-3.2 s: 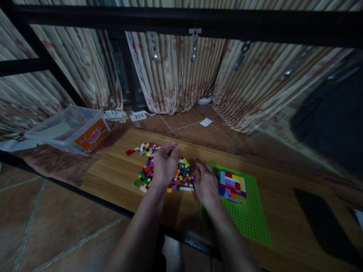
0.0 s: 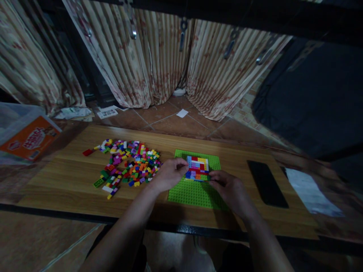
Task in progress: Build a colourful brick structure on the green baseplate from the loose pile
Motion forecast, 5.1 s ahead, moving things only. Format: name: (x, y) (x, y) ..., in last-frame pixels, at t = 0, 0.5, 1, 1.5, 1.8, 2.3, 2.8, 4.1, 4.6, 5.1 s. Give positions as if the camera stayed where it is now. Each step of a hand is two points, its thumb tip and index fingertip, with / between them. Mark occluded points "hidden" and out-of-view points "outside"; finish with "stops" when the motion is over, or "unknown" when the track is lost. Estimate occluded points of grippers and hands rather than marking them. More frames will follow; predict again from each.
green baseplate with colourful brick structure: (196, 178) (196, 178) (196, 178) (196, 178) (196, 178) (204, 175) (200, 174) (205, 174) stops
small orange brick: hidden hidden hidden hidden hidden hidden hidden hidden (151, 169) (164, 169)
left hand: (189, 168)/(191, 169) (189, 168)/(190, 169) (189, 168)/(191, 169) (188, 169)/(190, 169) (184, 170)/(187, 163) (200, 184)/(200, 178) (202, 188)/(206, 187) (179, 160)/(185, 155) (178, 160)/(184, 156) (168, 154)/(176, 151)
right hand: (210, 181)/(208, 176) (212, 175)/(211, 176) (208, 174)/(211, 186) (208, 174)/(210, 186) (215, 169)/(210, 176) (215, 163)/(210, 161) (212, 161)/(211, 158) unknown

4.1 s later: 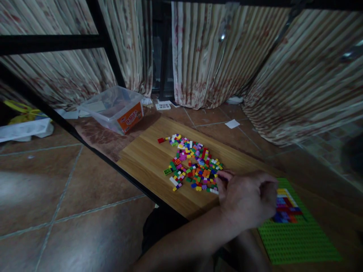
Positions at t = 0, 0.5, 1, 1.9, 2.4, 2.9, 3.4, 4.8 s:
small orange brick: hidden (212, 176) (227, 182) (267, 197) (283, 212) (268, 207) (268, 208) (249, 197)
left hand: (272, 188)/(282, 185) (269, 187)/(275, 184) (269, 177)/(280, 178) (293, 205)/(283, 200) (270, 206)/(272, 211) (275, 216)/(277, 221) (278, 216)/(275, 220) (279, 208)/(269, 214)

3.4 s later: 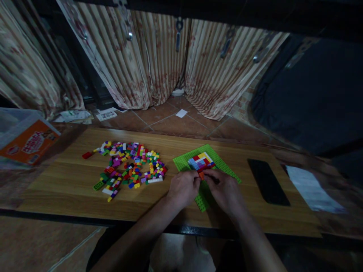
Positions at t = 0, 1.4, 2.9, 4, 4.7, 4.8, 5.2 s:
green baseplate with colourful brick structure: (205, 173) (204, 173) (198, 179) (191, 181) stops
small orange brick: (201, 175) (189, 172) (189, 172) (189, 172) (189, 172) (189, 172) hidden
left hand: (199, 178)/(201, 181) (199, 172)/(197, 179) (187, 168)/(186, 171) (137, 141)/(143, 147) (141, 142)/(145, 145) (144, 142)/(147, 146) (137, 140)/(141, 145)
right hand: (207, 176)/(200, 173) (223, 165)/(219, 161) (208, 170)/(204, 166) (152, 185)/(146, 180) (146, 177)/(140, 177) (149, 176)/(143, 177) (163, 169)/(160, 167)

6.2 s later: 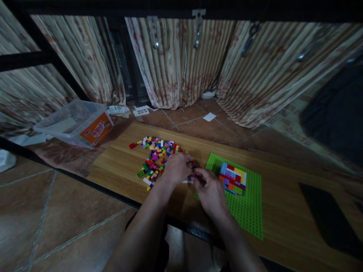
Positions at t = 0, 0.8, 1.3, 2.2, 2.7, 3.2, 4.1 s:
small yellow brick: hidden hidden hidden (204, 167) (210, 167) (218, 169) (224, 182)
left hand: (187, 165)/(192, 161) (183, 167)/(188, 166) (187, 170)/(195, 167) (204, 168)/(205, 172) (213, 165)/(209, 174) (220, 166)/(216, 177) (218, 179)/(217, 186)
right hand: (195, 177)/(192, 171) (204, 175)/(197, 170) (201, 178)/(194, 173) (205, 172)/(202, 167) (212, 171)/(206, 168) (219, 172)/(214, 169) (226, 184)/(226, 182)

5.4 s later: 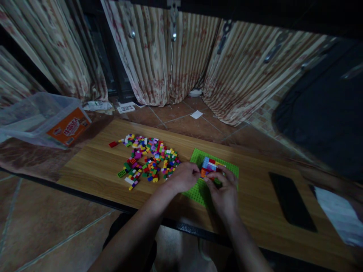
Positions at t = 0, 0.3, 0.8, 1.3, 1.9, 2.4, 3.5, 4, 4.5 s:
small magenta brick: hidden hidden hidden hidden (167, 174) (209, 175) stops
left hand: (200, 174)/(202, 179) (197, 171)/(200, 177) (168, 136)/(170, 139) (167, 136)/(170, 140) (169, 137)/(171, 140) (177, 140)/(178, 143) (186, 151)/(188, 151) (187, 150)/(188, 151) (192, 158)/(195, 160)
right hand: (207, 178)/(207, 178) (216, 174)/(216, 173) (189, 177)/(184, 175) (165, 178)/(163, 174) (169, 175)/(167, 174) (210, 178)/(208, 175) (208, 177)/(206, 177) (210, 177)/(209, 174) (212, 175)/(211, 177)

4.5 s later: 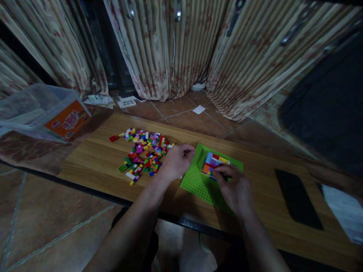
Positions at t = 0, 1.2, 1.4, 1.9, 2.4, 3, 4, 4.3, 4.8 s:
green baseplate with colourful brick structure: (213, 175) (217, 178) (217, 178) (221, 187) (218, 181) (211, 179) (210, 181) (210, 181) (218, 179)
long red brick: hidden hidden hidden hidden hidden hidden hidden (161, 143) (196, 151)
left hand: (195, 153)/(198, 155) (210, 176)/(209, 156) (211, 175)/(212, 158) (211, 173)/(215, 161) (211, 163)/(212, 154) (216, 173)/(214, 158) (159, 147)/(163, 131) (159, 148)/(164, 136) (197, 160)/(203, 141)
right hand: (215, 171)/(214, 173) (230, 161)/(228, 157) (227, 160)/(223, 158) (234, 167)/(230, 174) (236, 164)/(230, 168) (220, 162)/(217, 158) (219, 163)/(215, 160) (219, 163)/(216, 161) (209, 159)/(204, 155)

